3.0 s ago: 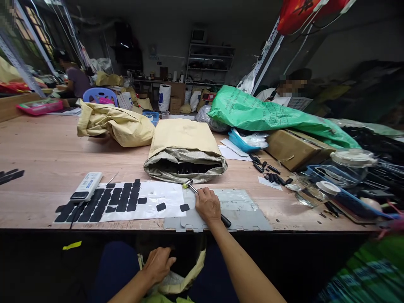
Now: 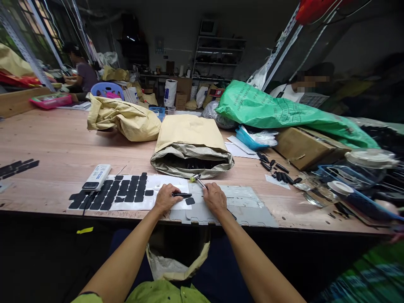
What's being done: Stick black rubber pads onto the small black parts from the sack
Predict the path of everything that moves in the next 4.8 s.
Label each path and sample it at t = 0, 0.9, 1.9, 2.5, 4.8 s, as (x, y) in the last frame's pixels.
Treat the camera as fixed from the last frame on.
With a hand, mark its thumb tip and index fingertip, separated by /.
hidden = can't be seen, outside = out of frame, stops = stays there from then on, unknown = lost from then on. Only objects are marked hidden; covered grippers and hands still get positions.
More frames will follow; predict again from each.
small mallet with yellow tip and black handle: (213, 197) (206, 213) (228, 199) stops
left hand: (181, 197)/(181, 193) (181, 197)/(181, 194) (182, 196)/(182, 197) (180, 196)/(181, 196) (201, 284)/(206, 279)
right hand: (206, 188)/(205, 189) (196, 203)/(191, 193) (219, 191)/(216, 185) stops

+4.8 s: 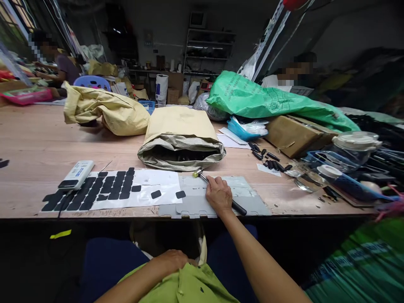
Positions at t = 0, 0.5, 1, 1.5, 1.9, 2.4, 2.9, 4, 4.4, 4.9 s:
small mallet with yellow tip and black handle: (218, 193) (219, 192) (218, 193) (219, 193) (212, 193) (189, 201) (193, 201) (210, 191) stops
small oblong black plastic part: hidden hidden (170, 161) (169, 184) stops
left hand: (193, 280)/(199, 274) (183, 156)/(180, 157) (175, 163)/(173, 162) (172, 189)/(171, 183) (172, 187)/(171, 184) (171, 187)/(172, 186) (170, 187)/(172, 185) (169, 189)/(169, 185) stops
right hand: (210, 184)/(207, 177) (210, 184)/(207, 177) (210, 184)/(207, 178) (209, 184)/(208, 178) (204, 183)/(199, 176) (183, 193)/(177, 185) (188, 192)/(182, 184) (203, 183)/(199, 178) (182, 189)/(182, 180) (176, 188)/(176, 187)

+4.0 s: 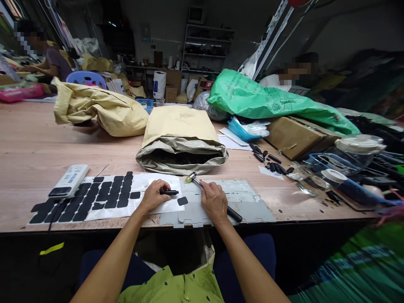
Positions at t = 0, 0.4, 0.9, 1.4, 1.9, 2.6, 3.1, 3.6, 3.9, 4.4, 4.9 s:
small oblong black plastic part: (168, 192) (170, 192) (171, 192) (170, 187) (163, 183) (172, 201) hidden hidden hidden hidden hidden
left hand: (170, 195)/(170, 191) (171, 195)/(171, 191) (170, 195)/(170, 193) (170, 188)/(172, 188) (165, 176)/(167, 185) (176, 196)/(174, 205) (177, 250)/(178, 243) (240, 293)/(237, 247) unknown
right hand: (205, 188)/(201, 182) (183, 196)/(183, 185) (177, 193)/(177, 192) (178, 195)/(177, 185) (181, 193)/(176, 188) (182, 192)/(176, 189) (181, 193)/(176, 190) (181, 193)/(176, 191) (181, 193)/(177, 190) (209, 192)/(209, 189) (208, 192)/(209, 190)

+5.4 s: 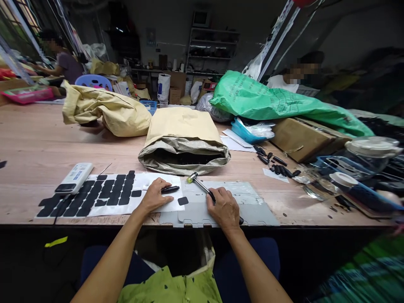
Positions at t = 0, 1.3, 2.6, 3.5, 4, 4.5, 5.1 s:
small mallet with yellow tip and black handle: (215, 199) (194, 213) (213, 199) stops
small oblong black plastic part: (170, 189) (172, 192) (199, 256) hidden hidden hidden hidden
left hand: (174, 196)/(173, 186) (172, 194)/(176, 192) (194, 254)/(198, 248) (183, 169)/(185, 170) unknown
right hand: (210, 195)/(210, 191) (189, 209)/(186, 197) (207, 191)/(201, 183) (207, 192)/(201, 183) (207, 192)/(202, 183) (207, 192)/(202, 183) (205, 190)/(204, 186)

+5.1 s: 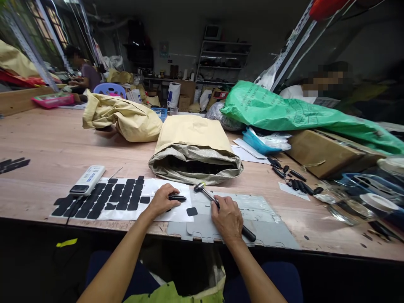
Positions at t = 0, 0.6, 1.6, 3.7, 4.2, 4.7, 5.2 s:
small mallet with yellow tip and black handle: (223, 211) (206, 218) (216, 210) (222, 205) stops
left hand: (180, 202)/(181, 195) (179, 202)/(179, 198) (177, 202)/(178, 199) (207, 247)/(210, 241) (188, 167)/(185, 168) (187, 166)/(184, 169) (171, 197)/(171, 198)
right hand: (215, 202)/(214, 197) (199, 209)/(194, 204) (209, 199)/(205, 192) (213, 197)/(211, 194) stops

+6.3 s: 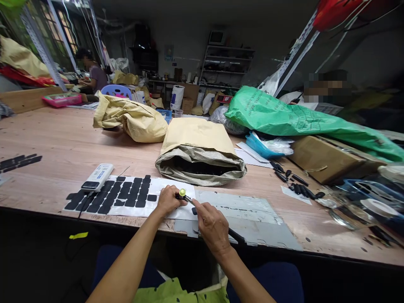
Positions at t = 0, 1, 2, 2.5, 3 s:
small mallet with yellow tip and black handle: (210, 217) (226, 200) stops
left hand: (186, 201)/(183, 200) (183, 197)/(185, 196) (184, 194)/(181, 199) (192, 209)/(190, 212) (184, 268)/(188, 254)
right hand: (203, 208)/(194, 199) (220, 193)/(213, 187) (218, 194)/(213, 188) stops

